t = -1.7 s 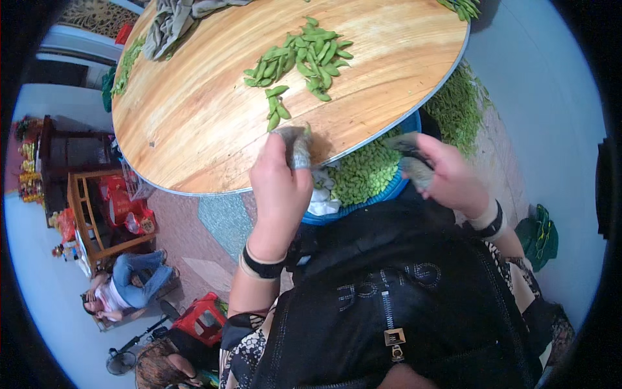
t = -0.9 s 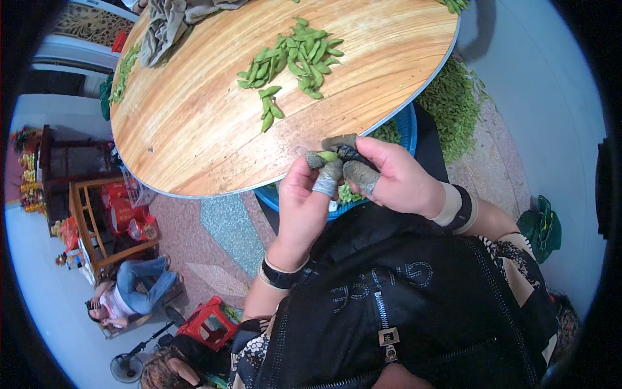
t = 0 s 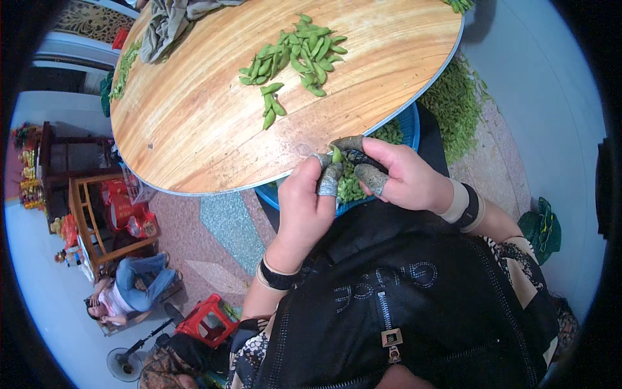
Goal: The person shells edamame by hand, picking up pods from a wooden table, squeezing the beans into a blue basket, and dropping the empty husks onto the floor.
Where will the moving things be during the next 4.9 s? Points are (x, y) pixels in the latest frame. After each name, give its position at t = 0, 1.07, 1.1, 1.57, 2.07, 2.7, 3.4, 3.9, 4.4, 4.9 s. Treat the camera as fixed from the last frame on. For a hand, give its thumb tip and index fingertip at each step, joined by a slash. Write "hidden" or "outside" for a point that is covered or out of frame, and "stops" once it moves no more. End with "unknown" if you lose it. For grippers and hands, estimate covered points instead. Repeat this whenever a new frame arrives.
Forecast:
small black cutting tool: (358, 157) (359, 166) (359, 165) hidden hidden (355, 151) (362, 167) (363, 148) stops
green edamame pod: (336, 155) (342, 167) (345, 167) hidden hidden hidden hidden hidden hidden hidden
green edamame pod: (269, 120) (269, 120) (269, 120) (298, 128) (332, 138) (334, 153) (341, 170) (347, 172) (357, 184) hidden
left hand: (330, 177)/(326, 173) (339, 184)/(339, 170) (340, 186)/(340, 169) (268, 136)/(260, 122) (323, 153)/(320, 139) (328, 169)/(325, 147) (328, 182)/(345, 173) (332, 180)/(345, 178) (340, 202)/(344, 195) (325, 184)/(321, 175)
right hand: (365, 177)/(341, 155) (372, 183)/(350, 163) (375, 183)/(352, 163) (478, 124)/(470, 102) (405, 148)/(384, 119) (368, 173)/(337, 157) (361, 188)/(337, 162) (360, 169)/(340, 154) (360, 170)/(358, 173) (365, 161)/(353, 164)

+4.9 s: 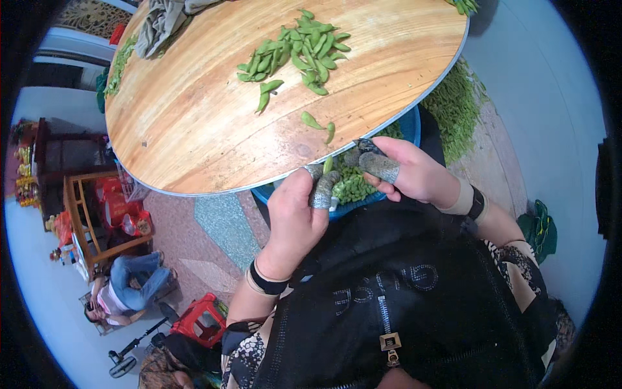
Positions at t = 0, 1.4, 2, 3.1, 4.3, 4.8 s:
small black cutting tool: (368, 148) (350, 178) (369, 178) (326, 135) (374, 163) (370, 170)
green edamame pod: (311, 121) (311, 121) (311, 121) (283, 130) (343, 165) (345, 168)
left hand: (324, 187)/(320, 177) (312, 188)/(338, 183) (327, 187)/(333, 192) (284, 143)/(273, 127) (343, 182)/(353, 179) (343, 190)/(351, 180)
right hand: (366, 163)/(354, 166) (350, 194)/(331, 172) (363, 182)/(355, 165) (349, 143)/(340, 128) (377, 182)/(356, 159) (372, 186)/(348, 161)

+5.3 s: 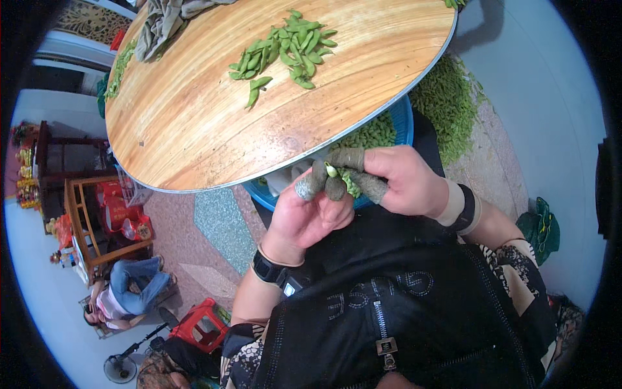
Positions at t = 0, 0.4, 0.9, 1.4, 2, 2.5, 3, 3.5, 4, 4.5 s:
small black cutting tool: (362, 157) (363, 154) (370, 154) (451, 122) (362, 127) (361, 143) (361, 156) (356, 156) (361, 153) (365, 146)
green edamame pod: (331, 170) (344, 162) hidden hidden hidden hidden hidden hidden hidden hidden
green edamame pod: (253, 97) (253, 97) (253, 97) (249, 93) (344, 157) (340, 141) (343, 159) (338, 153) (348, 161) (341, 173)
left hand: (311, 170)/(338, 178) (327, 166)/(343, 178) (358, 190)/(354, 192) (243, 105)/(232, 104) (331, 176)/(339, 171) (326, 180)/(330, 165) (322, 172)/(346, 171) (328, 170)/(326, 160) (331, 193)/(344, 185) (336, 186)/(346, 174)
right hand: (362, 188)/(343, 169) (352, 173)/(345, 159) (364, 170)/(358, 161) (440, 125)/(451, 123) (352, 152)/(338, 142) (363, 162)/(339, 132) (370, 174)/(333, 158) (355, 171)/(333, 156) (357, 173)/(351, 149) (356, 166)/(346, 158)

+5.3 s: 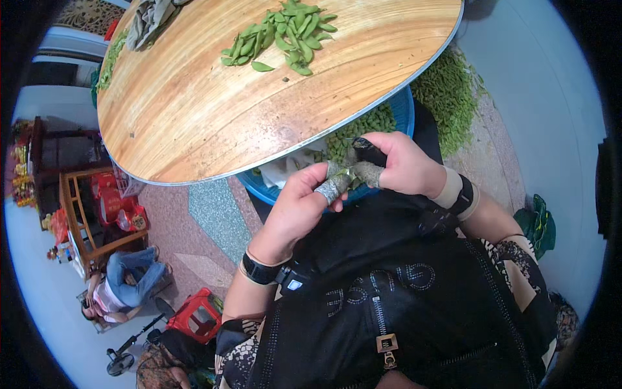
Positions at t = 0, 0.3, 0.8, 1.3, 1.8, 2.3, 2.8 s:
small black cutting tool: (369, 152) (371, 149) (468, 113) (450, 138) (425, 136) (377, 115) (367, 136)
green edamame pod: (261, 67) (261, 67) (257, 66) (283, 86) (312, 113) (345, 145) (340, 129)
left hand: (335, 188)/(349, 184) (335, 187)/(347, 176) (272, 95)/(278, 72) (313, 66)/(320, 44) (276, 90)/(273, 79) (343, 162)/(337, 146) (335, 151)/(338, 140)
right hand: (354, 171)/(347, 160) (356, 168)/(350, 156) (462, 122)/(460, 107) (451, 145)/(452, 139) (419, 143)/(418, 138) (361, 133)/(353, 138) (381, 162)/(348, 137)

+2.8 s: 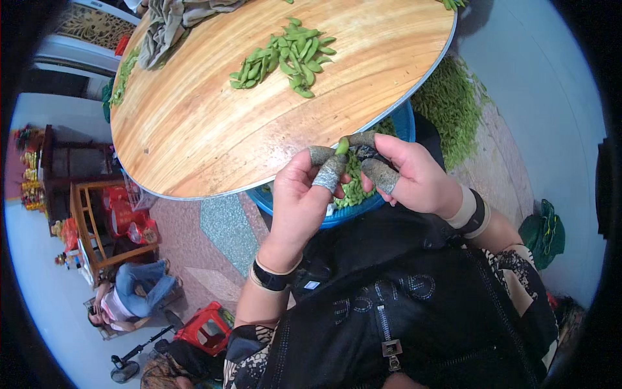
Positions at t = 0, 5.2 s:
left hand: (338, 168)/(340, 157) (318, 194)/(326, 179)
right hand: (380, 177)/(349, 154) (353, 176)/(343, 156)

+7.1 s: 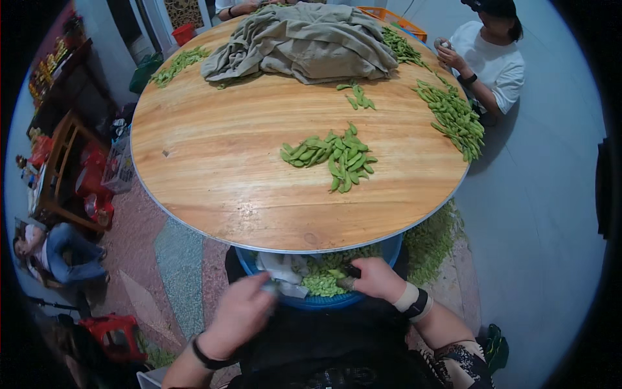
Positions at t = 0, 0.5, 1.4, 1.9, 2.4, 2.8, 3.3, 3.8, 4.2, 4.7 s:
small black cutting tool: (354, 271) (349, 269) (356, 274) (360, 277) (345, 276) (360, 279) (377, 272) (385, 164) (370, 169) (374, 196)
handful of edamame pods: hidden hidden hidden hidden hidden (345, 178) (345, 178) (345, 178) (341, 184) (347, 197)
left hand: (267, 304)/(273, 289) (320, 284)/(323, 271) (319, 284)/(318, 271) (324, 292)/(330, 293) (306, 295)/(303, 288) (332, 309)/(337, 306) (333, 302)/(334, 293) (323, 305)/(326, 295) (321, 301)/(320, 293) (336, 216)/(325, 192)
right hand: (347, 280)/(353, 270) (347, 286)/(339, 275) (340, 290)/(328, 276) (347, 287)/(340, 269) (345, 287)/(348, 273) (348, 293)/(343, 292) (360, 285)/(362, 277) (373, 170)/(383, 172) (351, 178)/(359, 175) (355, 203)/(352, 202)

